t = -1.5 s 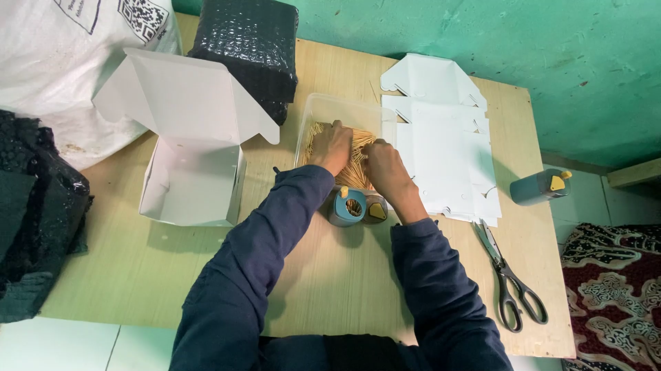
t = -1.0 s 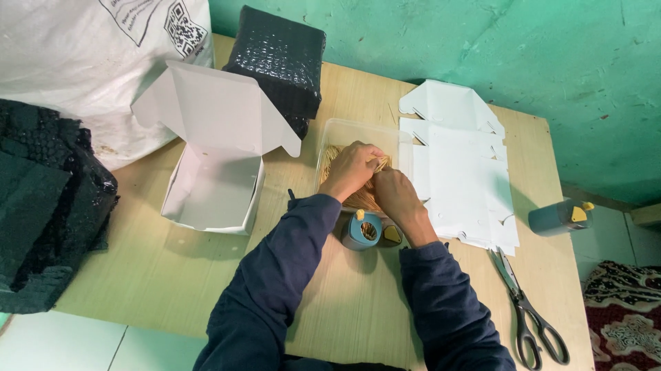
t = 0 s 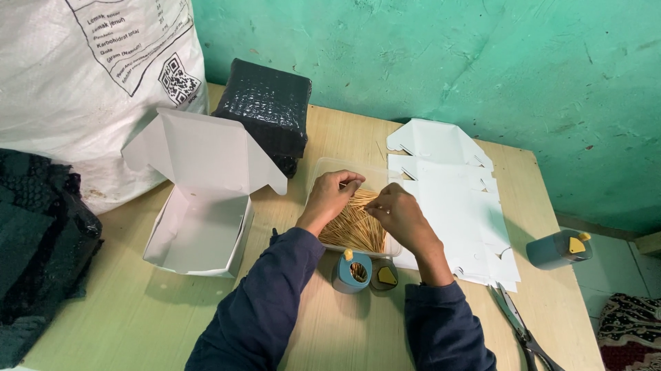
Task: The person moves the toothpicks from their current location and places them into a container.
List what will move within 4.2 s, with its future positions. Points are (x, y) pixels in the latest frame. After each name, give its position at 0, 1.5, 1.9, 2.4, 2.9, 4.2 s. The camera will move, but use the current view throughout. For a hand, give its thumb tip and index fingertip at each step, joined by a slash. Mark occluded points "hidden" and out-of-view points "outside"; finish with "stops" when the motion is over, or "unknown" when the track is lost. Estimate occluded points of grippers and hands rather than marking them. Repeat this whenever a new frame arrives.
small bunch of wooden toothpicks: (354, 183) (365, 184) (373, 194) (380, 188) (383, 190) (371, 168)
left hand: (358, 183)/(363, 180) (370, 186)/(369, 181) (370, 192)/(371, 187) (378, 198)/(377, 194) (374, 191)/(374, 186) (370, 181)/(371, 179)
right hand: (372, 211)/(368, 206) (368, 204)/(368, 205) (388, 179)/(384, 183) (395, 176)/(387, 176) (400, 177)/(411, 156) (376, 213)/(373, 215)

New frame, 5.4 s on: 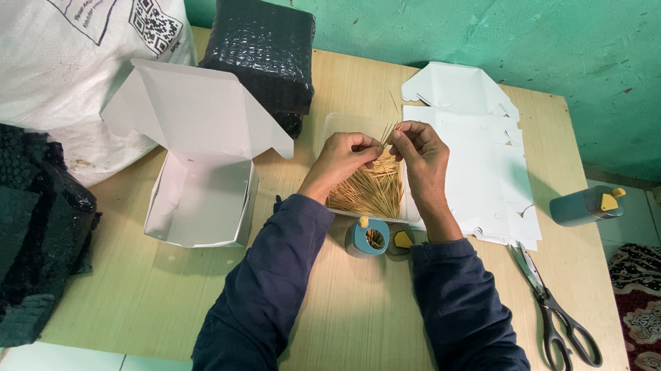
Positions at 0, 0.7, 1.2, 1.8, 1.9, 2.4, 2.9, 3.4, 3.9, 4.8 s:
small bunch of wooden toothpicks: (386, 138) (387, 146) (388, 144) (387, 147) (387, 149) (392, 166) (388, 225) (384, 233) (381, 239) (376, 237)
left hand: (383, 152)/(380, 149) (388, 160)/(386, 153) (390, 157)/(386, 155) (393, 158)/(389, 156) (391, 161)/(389, 157) (388, 188)/(387, 184) (377, 223)/(377, 227) (372, 219)/(376, 219) (366, 213)/(370, 220) (367, 210)/(373, 214)
right hand: (394, 131)/(397, 128) (391, 134)/(390, 133) (390, 136)/(393, 120) (388, 139)/(393, 118) (390, 139)/(393, 121) (394, 163)/(397, 155) (391, 225)/(396, 221) (387, 229)/(391, 227) (396, 233)/(401, 238) (382, 231)/(395, 233)

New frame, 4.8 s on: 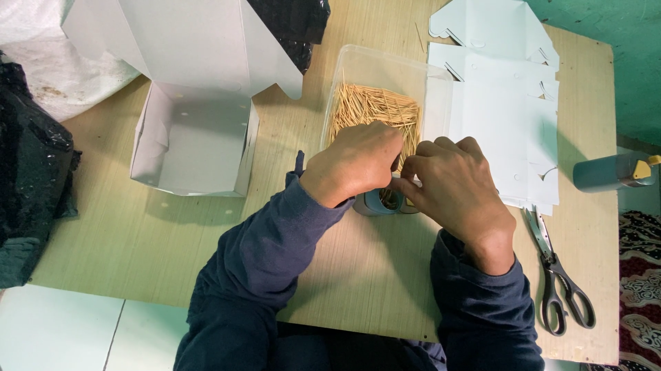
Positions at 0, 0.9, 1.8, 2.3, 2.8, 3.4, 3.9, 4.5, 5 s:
small bunch of wooden toothpicks: hidden hidden hidden (403, 123) (402, 82) (400, 82) (418, 103) (421, 98) (405, 83)
left hand: (382, 159)/(390, 163) (386, 156)/(384, 164) (374, 130)/(371, 135) (401, 133)/(394, 131) (404, 101)/(404, 102) (403, 103)/(406, 105) (420, 122)/(415, 116) (423, 116)/(419, 110) (397, 100)/(401, 102)
right hand: (398, 183)/(412, 186) (403, 168)/(414, 170) (401, 147)/(397, 147) (414, 114)/(412, 115) (407, 115)/(401, 109) (393, 136)/(391, 137) (433, 94)/(437, 91) (426, 97)/(431, 93) (408, 123)/(397, 108)

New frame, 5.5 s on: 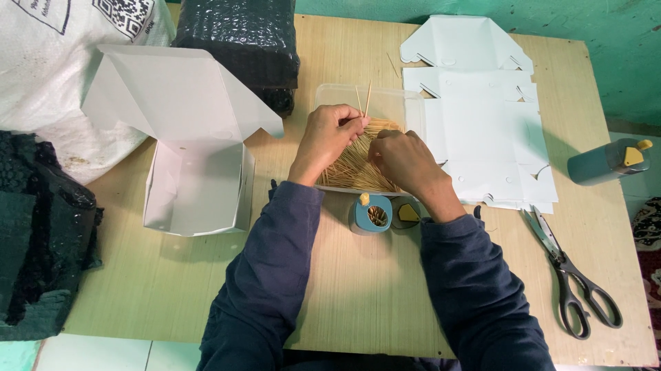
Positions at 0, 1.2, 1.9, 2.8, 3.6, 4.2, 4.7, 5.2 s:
small bunch of wooden toothpicks: (365, 106) (383, 115) (369, 99) (375, 102) (391, 105) (399, 104) (407, 133) (417, 153)
left hand: (364, 123)/(366, 126) (385, 129)/(386, 130) (371, 117)/(374, 119) (375, 117)/(377, 119) (389, 120)/(388, 120) (387, 119)/(389, 125) (390, 152)/(392, 163) (398, 169)/(394, 181)
right hand: (378, 157)/(373, 158) (408, 97)/(412, 93) (382, 146)/(384, 151) (396, 115)/(401, 88) (410, 98)/(429, 87) (409, 101)/(415, 83) (401, 128)/(401, 115) (426, 137)/(427, 126)

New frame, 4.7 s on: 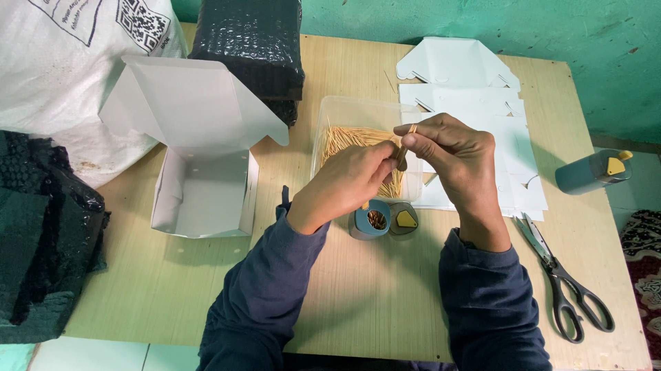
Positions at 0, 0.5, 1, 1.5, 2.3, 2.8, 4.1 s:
small bunch of wooden toothpicks: (406, 143) (415, 161) (419, 160) (418, 175) (387, 213) (384, 214) hidden
left hand: (390, 161)/(392, 173) (398, 178)/(394, 189) (402, 180)/(396, 191) (422, 196)/(386, 202) (373, 196)/(367, 202) (381, 195)/(366, 200) (374, 172)/(373, 173)
right hand: (400, 138)/(400, 127) (424, 146)/(424, 136) (416, 160)/(418, 142) (417, 183)/(419, 177) (389, 214)/(396, 214) (395, 220)/(394, 216) (453, 115)/(422, 108)

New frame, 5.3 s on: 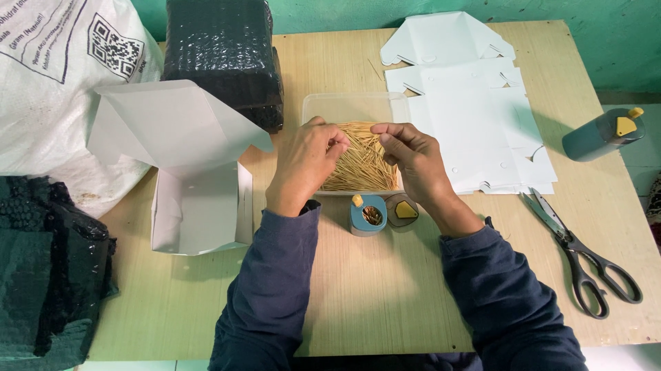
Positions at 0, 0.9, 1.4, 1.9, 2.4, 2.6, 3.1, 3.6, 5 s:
small bunch of wooden toothpicks: (359, 140) (398, 121) (392, 120) (380, 125) (392, 118) (391, 116) (394, 119) (386, 125) (384, 121)
left hand: (341, 148)/(344, 150) (354, 157)/(355, 155) (366, 132)/(364, 130) (373, 128)/(370, 124) (368, 171)/(370, 166) (366, 179)/(366, 182) (356, 156)/(360, 156) (355, 136)/(354, 134) (344, 148)/(347, 152)
right hand: (381, 136)/(375, 128) (391, 127)/(394, 120) (384, 133)/(382, 127) (378, 137)/(377, 135) (387, 131)/(383, 126) (385, 133)/(382, 128) (389, 130)/(385, 127) (382, 136)/(378, 132) (383, 134)/(379, 135)

